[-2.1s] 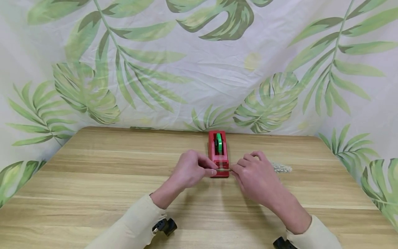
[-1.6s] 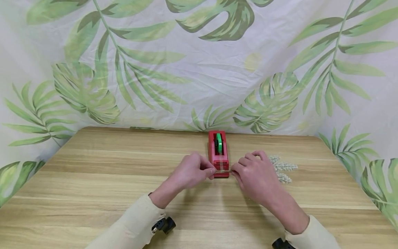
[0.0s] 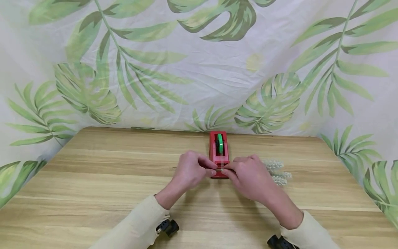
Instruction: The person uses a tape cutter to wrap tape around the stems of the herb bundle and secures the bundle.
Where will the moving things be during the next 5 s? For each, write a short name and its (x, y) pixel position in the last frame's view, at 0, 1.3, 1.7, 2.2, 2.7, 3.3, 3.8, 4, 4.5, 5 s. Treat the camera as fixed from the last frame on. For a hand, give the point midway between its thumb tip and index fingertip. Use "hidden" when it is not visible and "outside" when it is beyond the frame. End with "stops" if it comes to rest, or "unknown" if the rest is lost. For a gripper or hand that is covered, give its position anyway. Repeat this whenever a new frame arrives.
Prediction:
dried herb bundle with pale flower heads: (275, 173) (273, 174) (273, 174) (271, 178) (276, 173) (279, 165) (279, 164) (278, 164) (279, 163) (260, 169)
left hand: (208, 171) (213, 164) (213, 164) (213, 164) (212, 159) (213, 166) (213, 166) (213, 166) (213, 166) (208, 172)
right hand: (217, 171) (215, 171) (215, 171) (215, 176) (217, 171) (221, 166) (220, 168) (218, 167) (219, 165) (235, 169)

